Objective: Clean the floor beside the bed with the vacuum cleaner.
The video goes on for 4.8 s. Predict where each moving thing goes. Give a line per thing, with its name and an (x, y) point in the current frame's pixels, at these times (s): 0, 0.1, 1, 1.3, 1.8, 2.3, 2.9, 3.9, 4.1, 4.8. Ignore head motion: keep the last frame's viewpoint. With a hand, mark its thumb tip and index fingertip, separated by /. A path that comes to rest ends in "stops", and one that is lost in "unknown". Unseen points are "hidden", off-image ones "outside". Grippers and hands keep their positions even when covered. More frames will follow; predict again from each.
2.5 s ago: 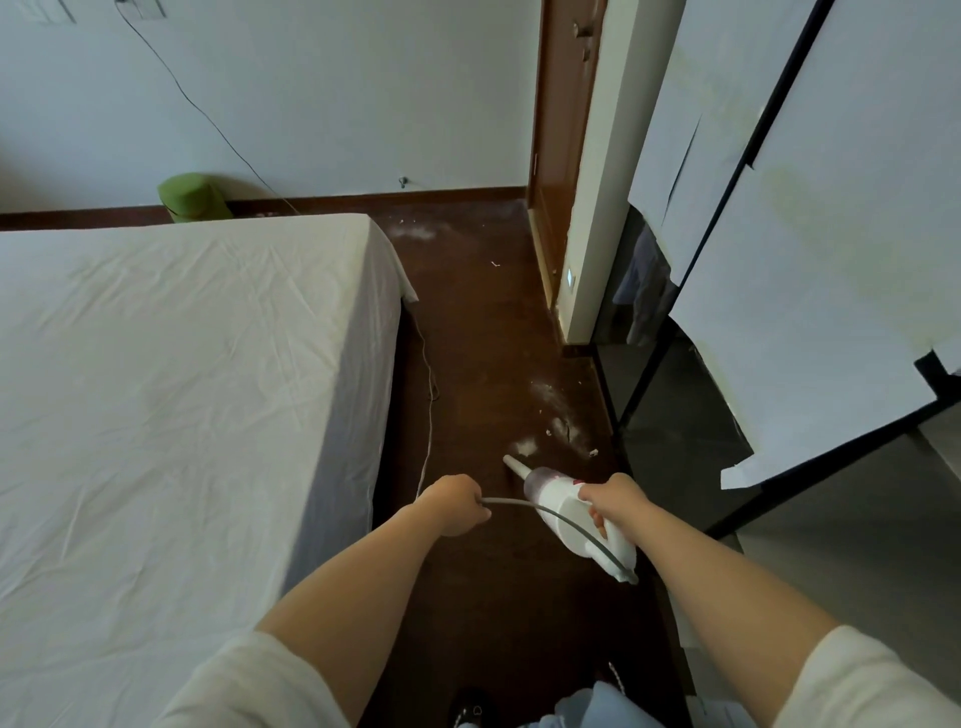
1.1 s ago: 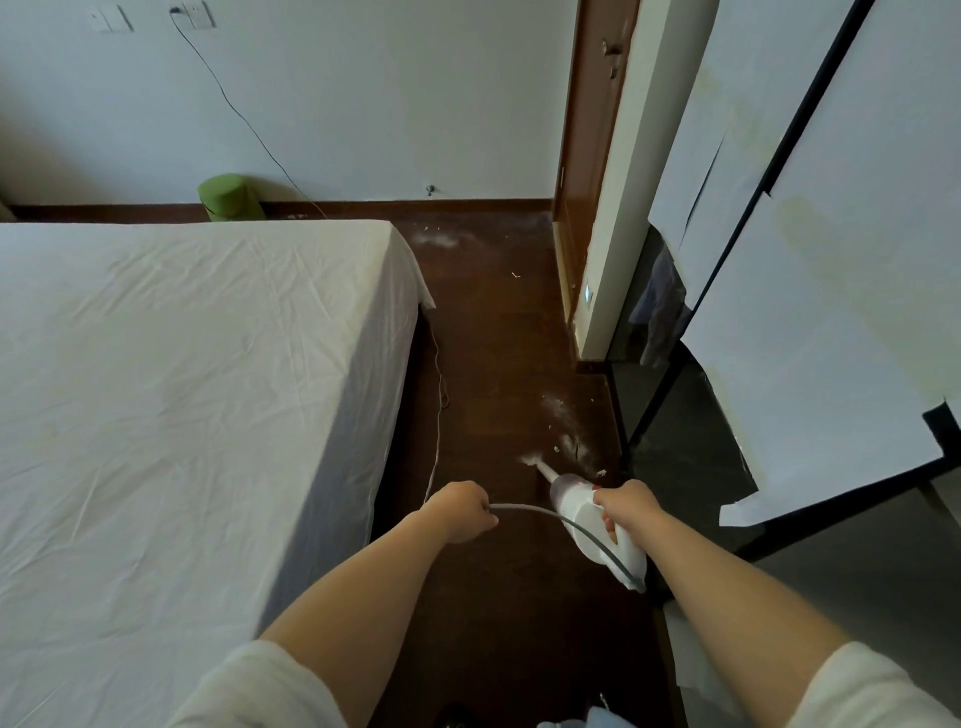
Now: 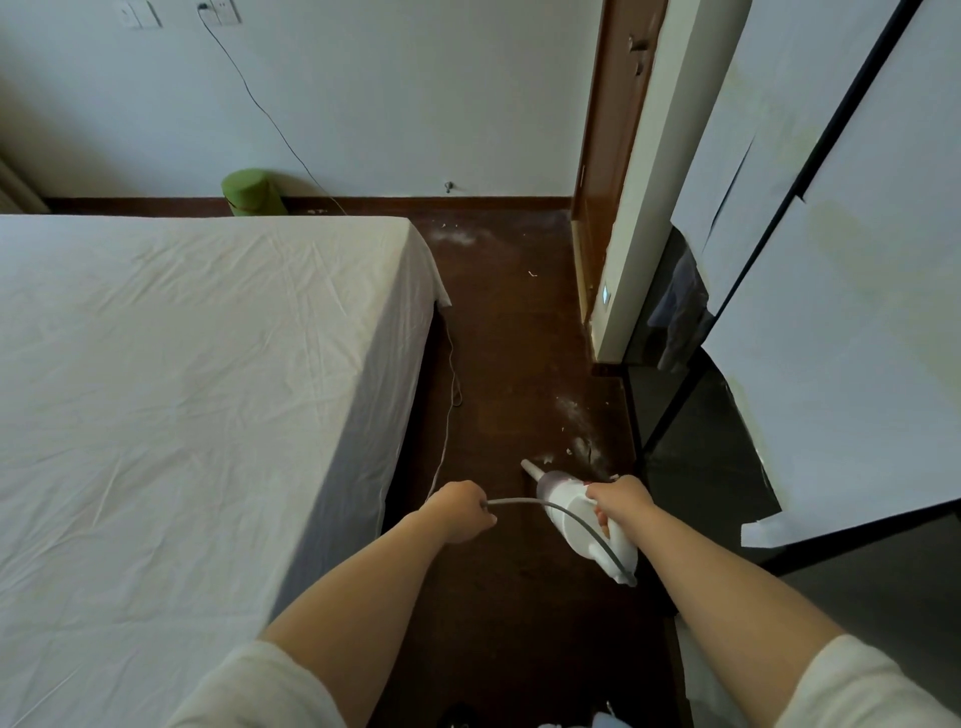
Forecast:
white handheld vacuum cleaner: (577, 513) (586, 513) (568, 499) (576, 494) (547, 508) (604, 544) (613, 562) (673, 548) (645, 539) (664, 527)
gray vacuum power cord: (494, 503) (498, 502) (486, 493) (481, 501) (470, 505) (498, 537) (531, 528) (581, 525) (560, 508) (557, 502)
left hand: (493, 514)/(484, 515) (496, 514)/(487, 516) (487, 503)/(477, 506) (481, 509)/(471, 511) (470, 515)/(459, 517) (495, 539)/(487, 538) (530, 532)/(519, 529) (581, 526)/(568, 526) (560, 514)/(547, 514) (556, 508)/(544, 509)
right hand: (592, 495)/(589, 502) (600, 494)/(596, 506) (582, 480)/(581, 494) (581, 475)/(583, 487) (561, 492)/(563, 504) (613, 533)/(615, 547) (633, 545)/(634, 562) (691, 533)/(699, 551) (662, 526)/(665, 545) (673, 515)/(686, 525)

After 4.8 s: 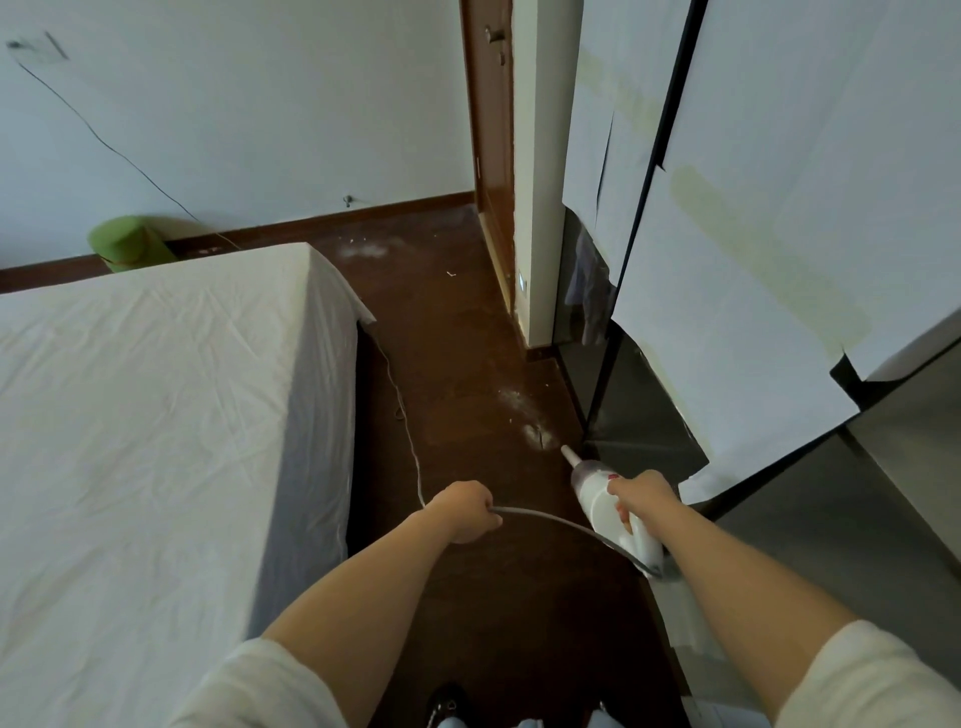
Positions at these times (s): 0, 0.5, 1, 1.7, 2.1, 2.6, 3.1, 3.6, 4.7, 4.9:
white handheld vacuum cleaner: (607, 504) (577, 506) (633, 497) (535, 493) (562, 476) (587, 457) (533, 457) (548, 453) (527, 451) (543, 448)
gray vacuum power cord: (500, 509) (495, 503) (530, 515) (460, 482) (453, 475) (479, 459) (457, 456) stops
left hand: (499, 516)/(489, 519) (495, 510)/(485, 510) (530, 520)/(518, 525) (459, 487)/(453, 488) (450, 477)/(444, 481) (478, 463)/(470, 469) (455, 461)/(449, 466) stops
right hand: (611, 491)/(626, 496) (591, 484)/(595, 502) (638, 486)/(643, 498) (552, 478)/(557, 494) (572, 457)/(580, 473) (591, 442)/(587, 460) (547, 443)/(549, 454) (560, 436)/(560, 453) (541, 434)/(541, 447) (557, 432)/(555, 448)

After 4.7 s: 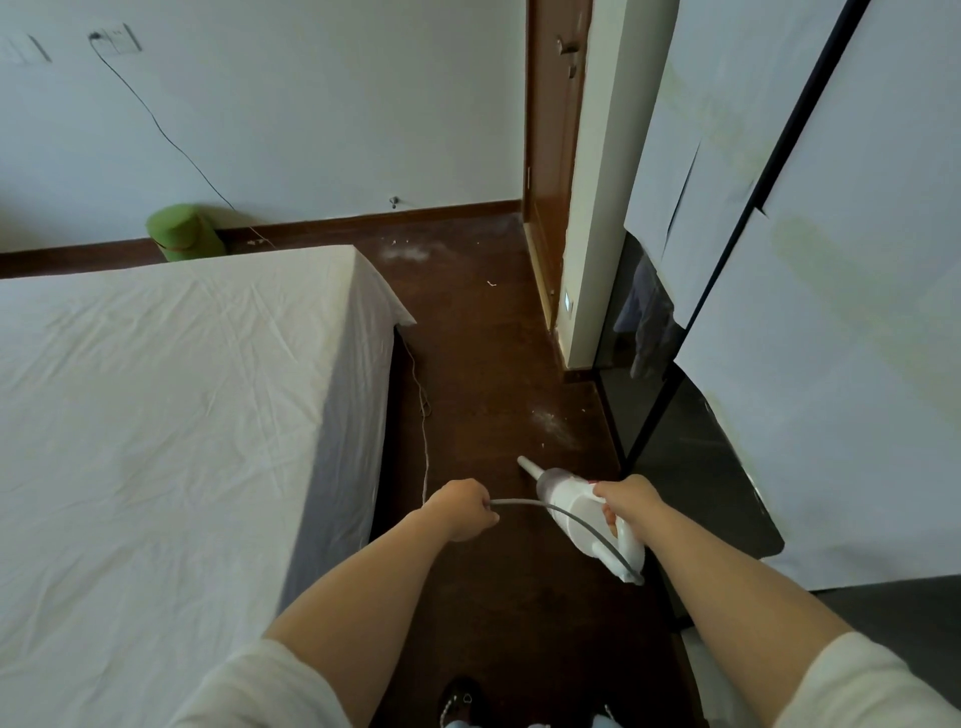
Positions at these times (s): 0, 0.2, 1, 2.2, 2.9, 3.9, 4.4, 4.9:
white handheld vacuum cleaner: (581, 512) (598, 510) (563, 523) (635, 478) (557, 453) (621, 447) (588, 443) (585, 443)
gray vacuum power cord: (497, 501) (502, 505) (487, 518) (535, 476) (483, 444) (512, 442) stops
left hand: (496, 510)/(487, 511) (501, 513)/(491, 512) (485, 524)/(478, 527) (534, 481)/(524, 486) (481, 448)/(474, 452) (511, 441)/(502, 446) (503, 444)/(494, 448) (505, 447)/(497, 450)
right hand: (597, 494)/(598, 510) (615, 493)/(612, 513) (579, 506)/(584, 518) (645, 467)/(667, 472) (571, 441)/(572, 450) (628, 433)/(634, 445) (597, 427)/(601, 441) (600, 426)/(602, 439)

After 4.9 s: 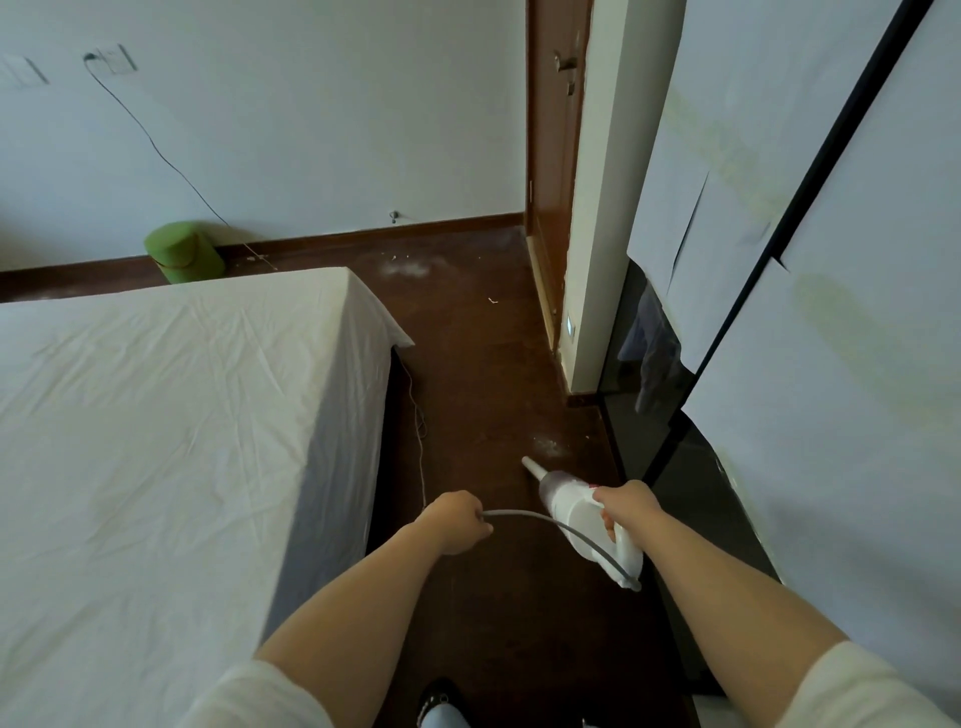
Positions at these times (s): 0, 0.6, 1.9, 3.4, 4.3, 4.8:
white handheld vacuum cleaner: (581, 515) (606, 488) (596, 447) (601, 484) (521, 500) (591, 409)
gray vacuum power cord: (491, 513) (493, 494) (486, 446) (490, 496) (400, 510) (496, 412)
left hand: (490, 523)/(482, 523) (492, 495)/(483, 498) (484, 448)/(476, 455) (488, 501)/(480, 503) (396, 514)/(391, 519) (496, 416)/(488, 424)
right hand: (597, 495)/(599, 510) (610, 475)/(629, 484) (599, 436)/(606, 448) (602, 474)/(616, 475) (527, 486)/(536, 498) (595, 409)/(612, 411)

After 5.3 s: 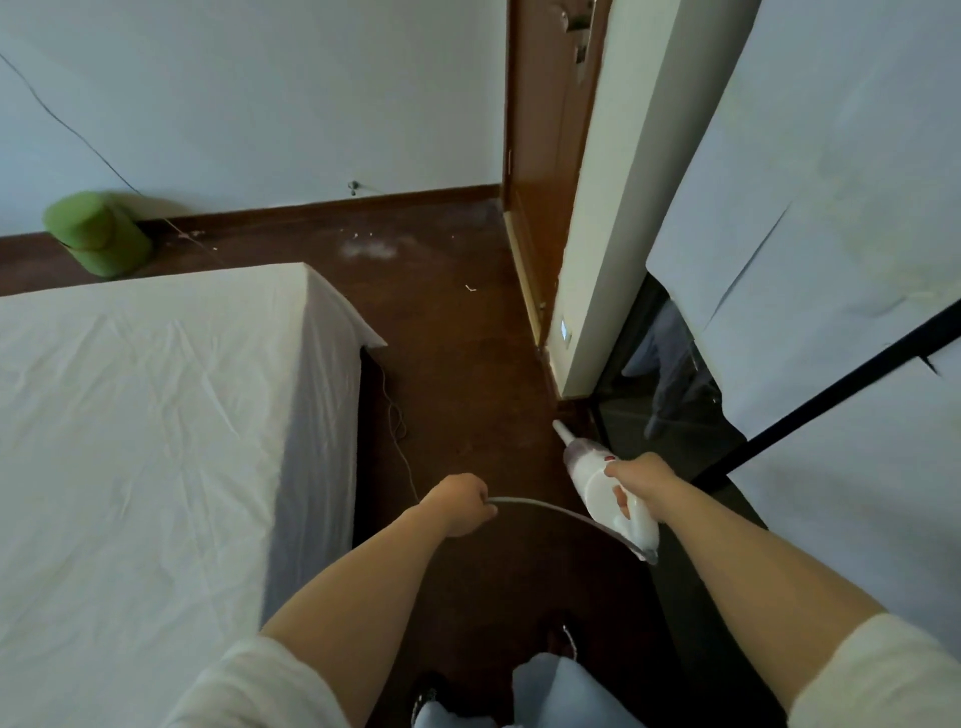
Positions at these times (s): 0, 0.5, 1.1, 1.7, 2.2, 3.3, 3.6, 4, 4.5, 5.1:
white handheld vacuum cleaner: (602, 485) (487, 523) (579, 511) (505, 523) (552, 521) (521, 336) (466, 307) (463, 253) (469, 178) (437, 132)
gray vacuum power cord: (495, 500) (411, 510) (445, 518) (429, 502) (444, 522) (435, 354) (373, 302) (386, 254) (407, 170) (383, 130)
left hand: (494, 504)/(485, 507) (409, 518)/(401, 520) (440, 520)/(431, 522) (426, 509)/(419, 511) (439, 524)/(431, 526) (435, 356)/(427, 362) (374, 306)/(364, 308) (388, 252)/(377, 258) (407, 171)/(400, 173) (377, 126)/(375, 135)
right hand: (609, 472)/(616, 476) (503, 504)/(504, 517) (583, 501)/(599, 501) (527, 496)/(524, 506) (568, 504)/(570, 516) (520, 326)/(536, 335) (460, 287)/(477, 299) (464, 242)/(473, 253) (468, 171)/(476, 182) (437, 124)/(445, 135)

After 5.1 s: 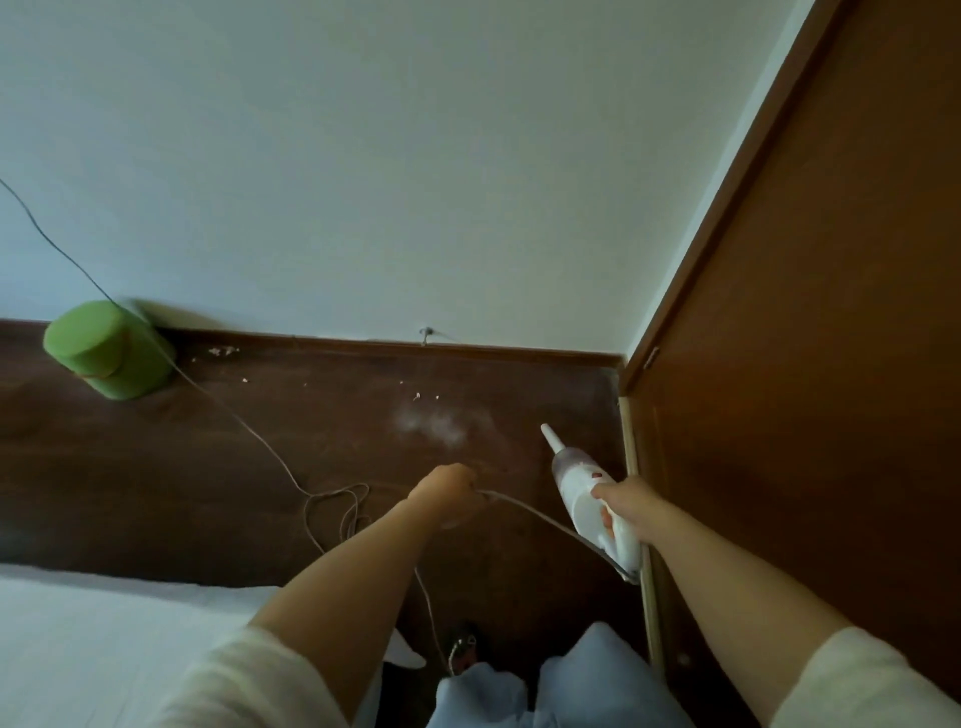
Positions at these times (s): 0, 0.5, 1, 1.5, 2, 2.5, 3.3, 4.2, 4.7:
white handheld vacuum cleaner: (587, 494) (625, 442) (625, 446) (550, 462) (526, 448) (544, 368) (586, 403) (584, 373) (642, 437)
gray vacuum power cord: (485, 492) (533, 418) (507, 440) (463, 453) (434, 463) (467, 399) (508, 406) (504, 393) (529, 441)
left hand: (476, 493)/(469, 492) (539, 420)/(519, 430) (510, 443)/(494, 450) (461, 453)/(450, 460) (435, 464)/(420, 470) (469, 400)/(459, 412) (508, 406)/(496, 416) (502, 392)/(491, 401) (525, 442)/(513, 447)
right hand: (591, 488)/(601, 497) (637, 429)/(640, 435) (628, 431)/(633, 439) (551, 437)/(558, 448) (533, 438)/(548, 444) (543, 359)/(557, 362) (592, 384)/(595, 395) (591, 358)/(600, 371) (648, 427)/(656, 436)

